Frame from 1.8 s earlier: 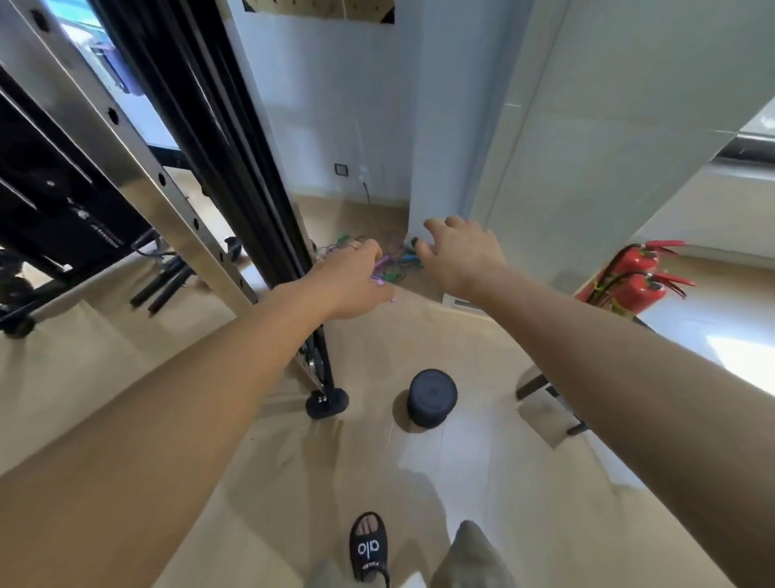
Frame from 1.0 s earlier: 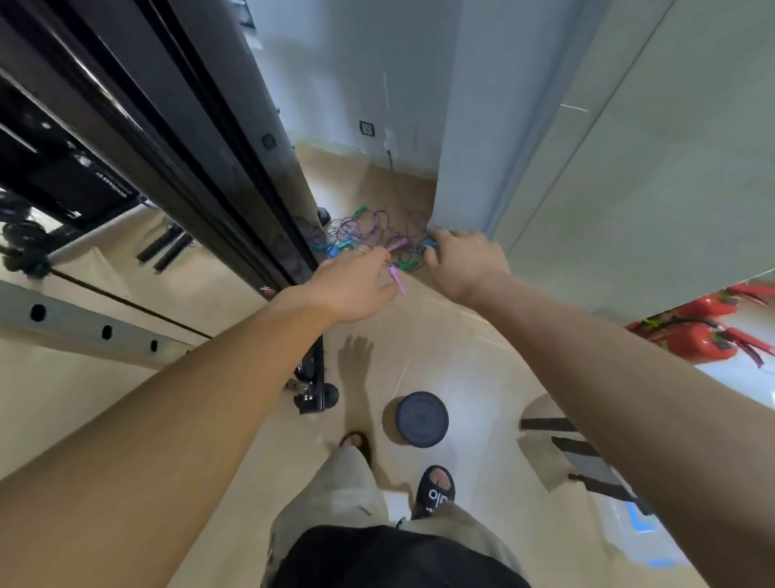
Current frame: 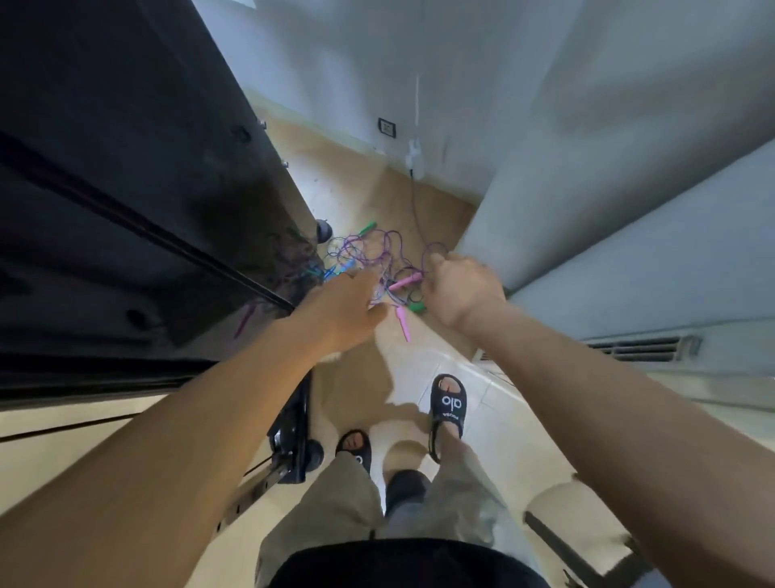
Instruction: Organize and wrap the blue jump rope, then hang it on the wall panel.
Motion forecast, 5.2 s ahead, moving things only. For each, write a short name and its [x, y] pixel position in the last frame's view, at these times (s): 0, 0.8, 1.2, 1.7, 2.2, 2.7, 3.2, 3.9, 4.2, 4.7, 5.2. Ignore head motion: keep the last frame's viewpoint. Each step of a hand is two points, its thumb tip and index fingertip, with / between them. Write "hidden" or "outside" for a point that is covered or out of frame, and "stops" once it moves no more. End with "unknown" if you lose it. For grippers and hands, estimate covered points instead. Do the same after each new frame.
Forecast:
blue jump rope with green handles: [340, 261] [340, 261] [340, 261] [340, 261] [340, 261] [394, 277] [393, 274] [383, 283] [397, 279] [387, 289] [389, 282]
left hand: [384, 303]/[373, 291] [377, 251]/[369, 252] [390, 280]/[385, 277] [396, 298]/[390, 290] [395, 298]/[391, 288] [397, 305]/[394, 278] [403, 309]/[395, 313] [388, 313]/[385, 325] [383, 304]/[373, 319] stops
right hand: [430, 275]/[436, 269] [413, 235]/[418, 235] [419, 274]/[418, 269] [413, 298]/[413, 291] [412, 291]/[411, 291] [398, 282]/[392, 282] [399, 287]/[394, 284] [383, 304]/[389, 315] [419, 284]/[424, 288] [403, 292]/[393, 282] [392, 294]/[405, 302]

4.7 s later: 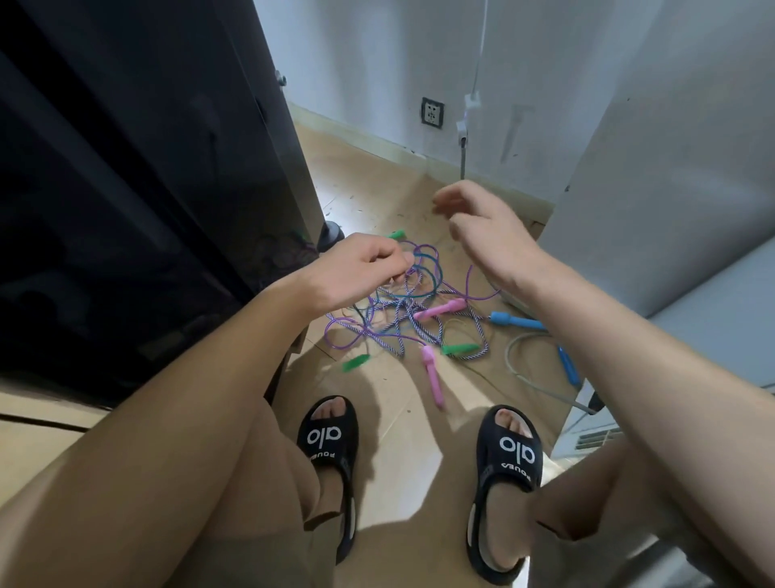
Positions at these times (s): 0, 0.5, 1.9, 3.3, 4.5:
blue jump rope with green handles: [414, 276] [418, 265] [421, 258] [427, 273] [451, 272]
left hand: [415, 255]/[395, 285] [407, 260]/[382, 289] [403, 263]/[390, 287] [414, 264]/[389, 288] [401, 266]/[385, 293]
right hand: [452, 227]/[430, 208] [426, 239]/[452, 254] [453, 223]/[468, 250] [433, 239]/[430, 266] [505, 229]/[515, 245]

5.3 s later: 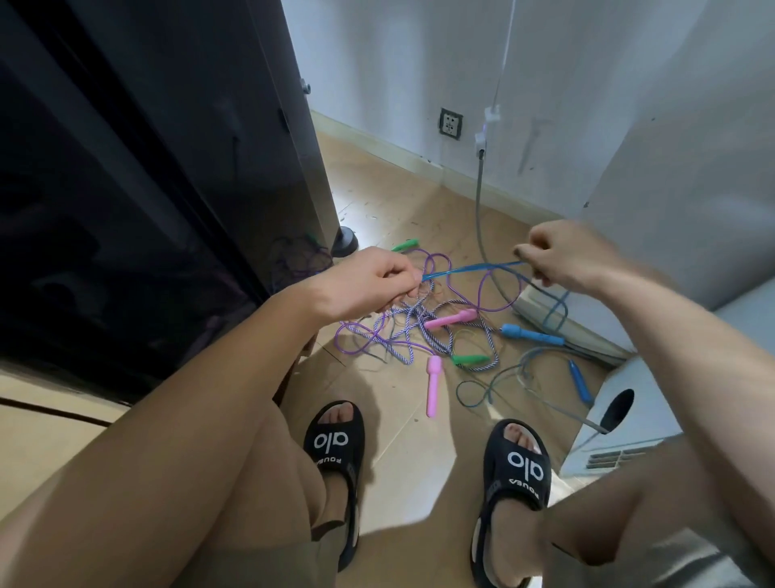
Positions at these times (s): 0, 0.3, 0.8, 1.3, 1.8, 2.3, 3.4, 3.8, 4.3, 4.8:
blue jump rope with green handles: [466, 272] [441, 289] [455, 278] [439, 296] [453, 301] [445, 292] [437, 349] [439, 324] [437, 341] [448, 319]
right hand: [521, 251]/[537, 266] [432, 264]/[433, 288] [468, 249]/[492, 265] [426, 266]/[443, 286] [445, 278]/[461, 287] [448, 270]/[461, 284] [428, 270]/[447, 289] [530, 254]/[538, 261] [429, 277]/[438, 288] [451, 269]/[469, 280]

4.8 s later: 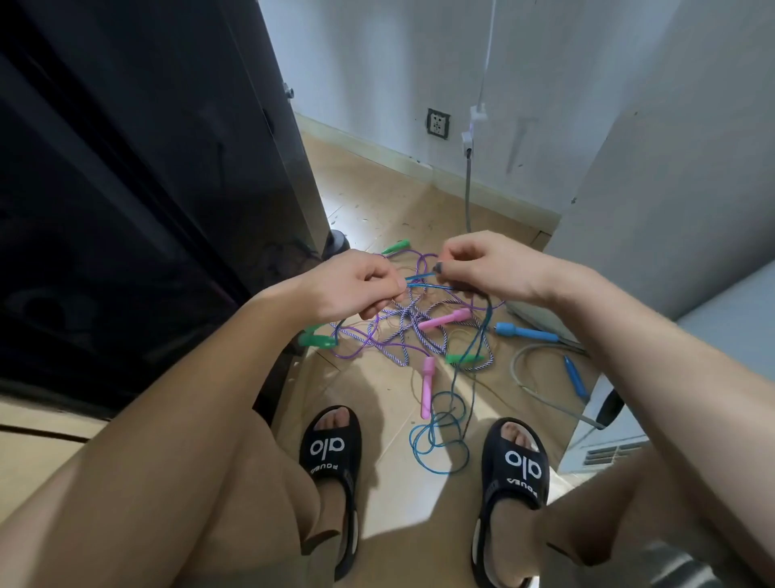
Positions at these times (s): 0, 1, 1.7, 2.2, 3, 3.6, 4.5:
blue jump rope with green handles: [436, 321] [430, 321] [424, 298] [420, 295] [420, 278] [398, 252] [431, 325]
left hand: [401, 284]/[398, 304] [409, 282]/[403, 303] [403, 309]/[380, 310] [411, 307]/[405, 307] [422, 284]/[404, 287] [395, 264]/[378, 281] [438, 323]/[398, 315]
right hand: [438, 271]/[455, 281] [437, 266]/[458, 276] [437, 244]/[432, 272] [420, 259]/[446, 283] [425, 239]/[444, 260] [424, 275]/[424, 271] [419, 278]/[440, 292]

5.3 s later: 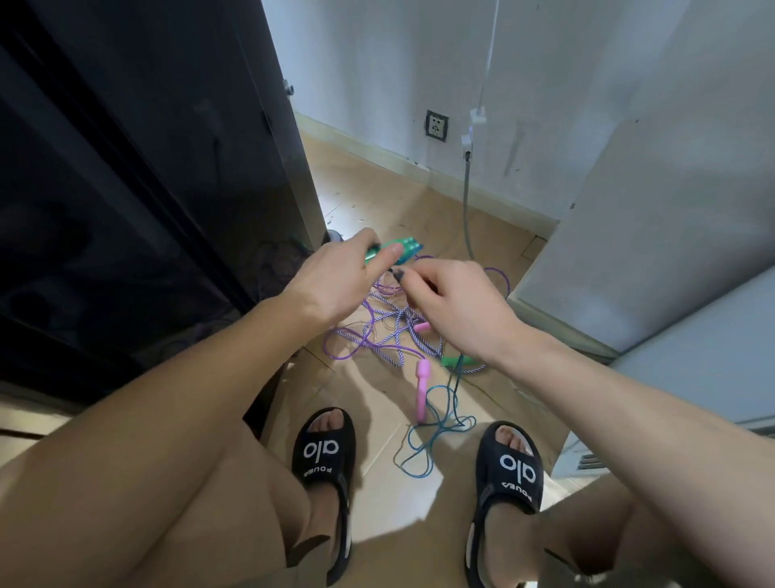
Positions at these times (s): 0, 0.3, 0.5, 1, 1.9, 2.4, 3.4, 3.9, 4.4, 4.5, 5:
blue jump rope with green handles: [395, 255] [425, 294] [428, 305] [434, 319] [374, 293] [436, 296] [430, 320] [411, 263] [379, 281] [392, 300] [418, 321]
left hand: [397, 241]/[380, 261] [415, 276]/[393, 280] [436, 304]/[405, 285] [452, 343]/[437, 300] [341, 295]/[348, 287] [408, 301]/[408, 272] [406, 314]/[403, 289] [402, 292]/[396, 253] [357, 298]/[365, 272] [363, 307]/[369, 292] [390, 330]/[387, 327]
right hand: [403, 265]/[424, 300] [416, 233]/[447, 270] [404, 253]/[443, 278] [389, 298]/[414, 313] [375, 270]/[417, 301] [400, 255]/[432, 286] [401, 246]/[449, 275] [408, 287]/[430, 304] [395, 248]/[441, 279] [384, 254]/[426, 291] [383, 247]/[437, 268]

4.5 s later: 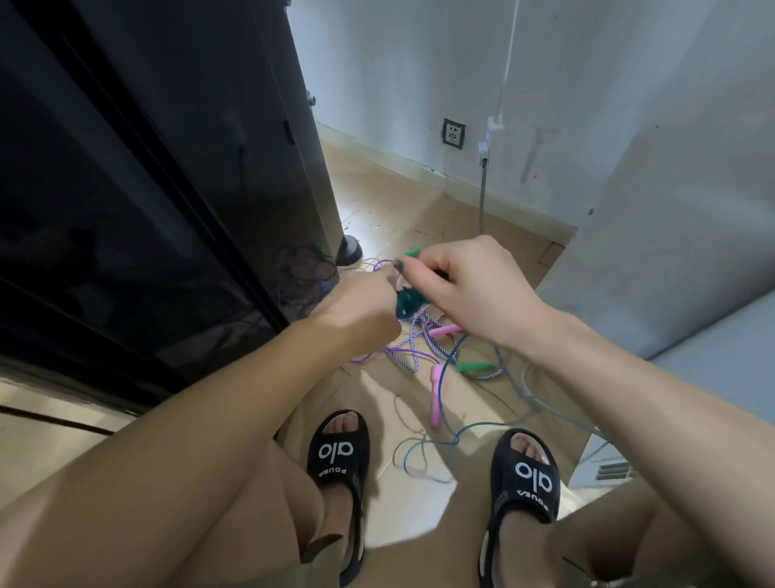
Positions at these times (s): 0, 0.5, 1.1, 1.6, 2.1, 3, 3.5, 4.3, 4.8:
blue jump rope with green handles: [409, 302] [435, 323] [384, 251] [421, 313] [420, 278] [430, 327] [439, 347] [344, 243] [420, 315]
left hand: [380, 309]/[387, 294] [407, 332]/[404, 329] [389, 299]/[380, 276] [396, 321]/[405, 323] [414, 311]/[413, 302] [403, 346]/[408, 341] [410, 373]/[407, 361] [365, 288]/[344, 269] [397, 350]/[392, 338]
right hand: [402, 257]/[443, 293] [401, 250]/[454, 271] [420, 268]/[457, 300] [400, 251]/[451, 272] [422, 269]/[449, 294] [416, 244]/[464, 263] [414, 242]/[462, 268] [424, 251]/[464, 283] [405, 232]/[456, 254]

